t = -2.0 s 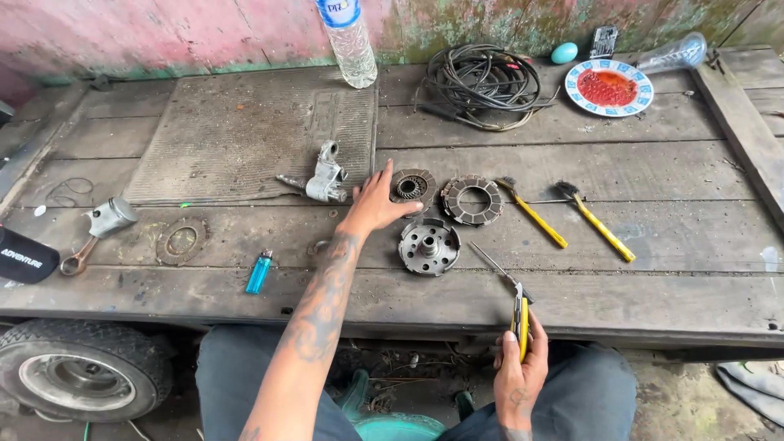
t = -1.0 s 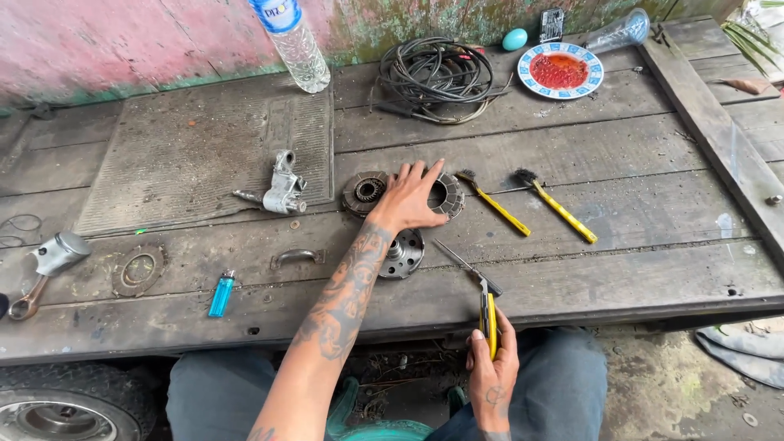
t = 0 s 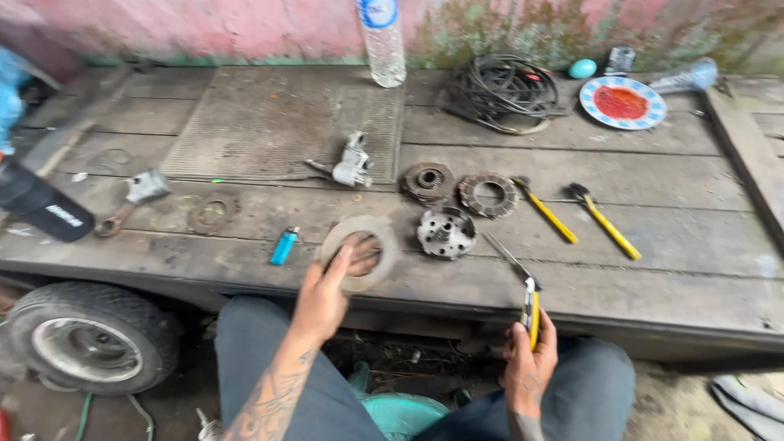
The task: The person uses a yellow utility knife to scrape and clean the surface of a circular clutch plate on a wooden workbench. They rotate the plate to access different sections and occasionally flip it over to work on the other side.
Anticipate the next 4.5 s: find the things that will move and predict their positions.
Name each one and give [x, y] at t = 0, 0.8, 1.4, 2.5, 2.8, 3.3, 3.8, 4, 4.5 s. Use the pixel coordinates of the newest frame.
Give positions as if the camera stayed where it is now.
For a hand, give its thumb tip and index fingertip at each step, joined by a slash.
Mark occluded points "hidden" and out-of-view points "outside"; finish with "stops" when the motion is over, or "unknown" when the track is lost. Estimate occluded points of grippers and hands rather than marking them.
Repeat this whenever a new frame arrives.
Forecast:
yellow utility knife: [532, 316] [531, 319] [513, 319] [414, 315] [426, 317] [429, 327] [416, 325] [415, 320] [412, 309]
ring-shaped clutch friction plate: [359, 252] [392, 280] [387, 276] [384, 266] [384, 267] [382, 271] stops
left hand: [352, 256]/[370, 235] [413, 299]/[404, 276] [385, 302]/[380, 251] [379, 286]/[376, 253] [380, 287]/[378, 269] [391, 288]/[383, 275] [395, 290]/[389, 252] stops
right hand: [519, 326]/[536, 308] [521, 327]/[535, 310] [505, 326]/[519, 307] [407, 329]/[416, 300] [420, 330]/[429, 303] [421, 339]/[432, 314] [412, 346]/[418, 316] [414, 346]/[415, 314] [412, 335]/[408, 309]

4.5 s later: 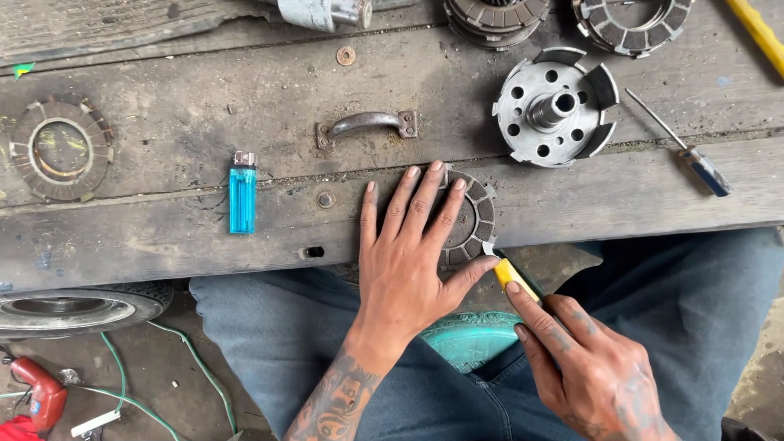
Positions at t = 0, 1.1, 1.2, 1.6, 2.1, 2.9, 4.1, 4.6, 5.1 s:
yellow utility knife: [514, 279] [514, 275] [514, 276] [516, 273] [519, 271] [522, 265] [516, 266] stops
left hand: [498, 261]/[462, 179] [510, 272]/[461, 177] [509, 271]/[462, 178] [510, 271]/[459, 176] [517, 274]/[462, 170] [516, 261]/[466, 169] [519, 252]/[467, 165] [515, 258]/[467, 166] [509, 251]/[469, 169]
right hand: [525, 325]/[513, 285] [533, 321]/[515, 283] [530, 322]/[514, 284] [527, 320]/[516, 280] [534, 319]/[521, 281] [530, 312]/[522, 271] [526, 317]/[519, 276] [532, 320]/[518, 280] [531, 317]/[514, 275]

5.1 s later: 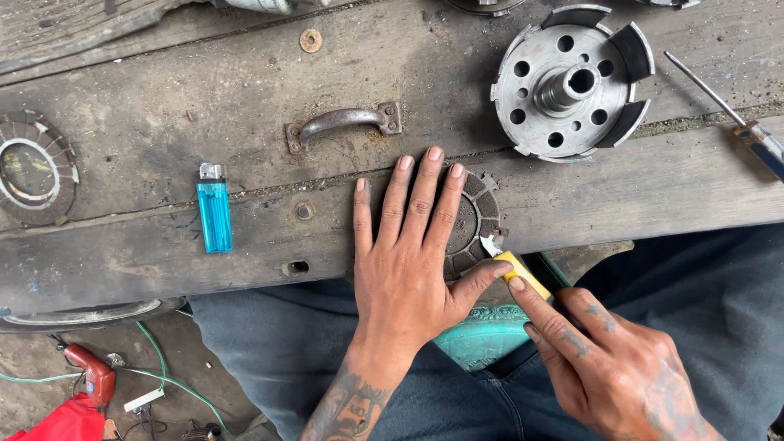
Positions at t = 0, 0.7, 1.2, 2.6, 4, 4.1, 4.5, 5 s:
yellow utility knife: [521, 273] [519, 273] [519, 270] [589, 267] [523, 287] [522, 287] [515, 277] [521, 282]
ring-shaped clutch friction plate: [447, 224] [445, 227] [447, 230] [450, 243] [438, 216] [437, 215] stops
left hand: [509, 264]/[460, 168] [512, 267]/[461, 166] [507, 253]/[457, 162] [469, 267]/[463, 181] [469, 333]/[500, 284] [471, 341]/[501, 280] [473, 344]/[497, 273] [468, 326]/[490, 268]
right hand: [540, 330]/[518, 286] [530, 328]/[516, 280] [519, 320]/[511, 268] [619, 283]/[589, 243] [534, 338]/[512, 287] [534, 335]/[510, 286] [533, 325]/[507, 279] [544, 325]/[529, 265]

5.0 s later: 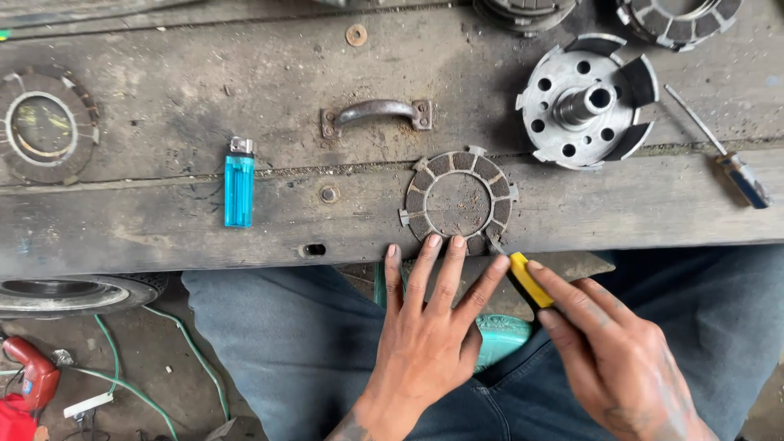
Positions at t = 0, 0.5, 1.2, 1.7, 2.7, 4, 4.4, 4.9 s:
yellow utility knife: [529, 279] [608, 275] [689, 366] [676, 396] outside outside outside outside
ring-shaped clutch friction plate: [458, 202] [455, 212] [488, 248] [468, 245] [471, 238] stops
left hand: [474, 321]/[504, 262] [424, 260]/[459, 239] [506, 276]/[499, 197] [500, 275]/[430, 217] outside unknown
right hand: [549, 320]/[538, 263] [621, 288]/[599, 249] [712, 377]/[681, 329] [698, 414]/[668, 349] outside outside outside outside

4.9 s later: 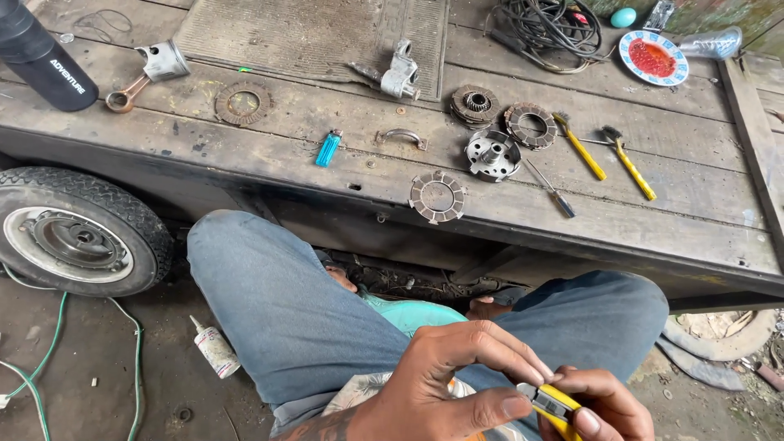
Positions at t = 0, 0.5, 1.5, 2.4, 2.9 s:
yellow utility knife: [557, 409] [559, 420] [571, 401] [481, 211] [480, 208]
left hand: [529, 400]/[536, 373] [529, 425]/[540, 393] [517, 363]/[533, 345] [427, 222]/[425, 209] [441, 214]/[429, 176]
right hand: [581, 412]/[555, 385] [583, 415]/[550, 397] [592, 393]/[563, 384] [477, 215]/[474, 207] [480, 216]/[476, 198]

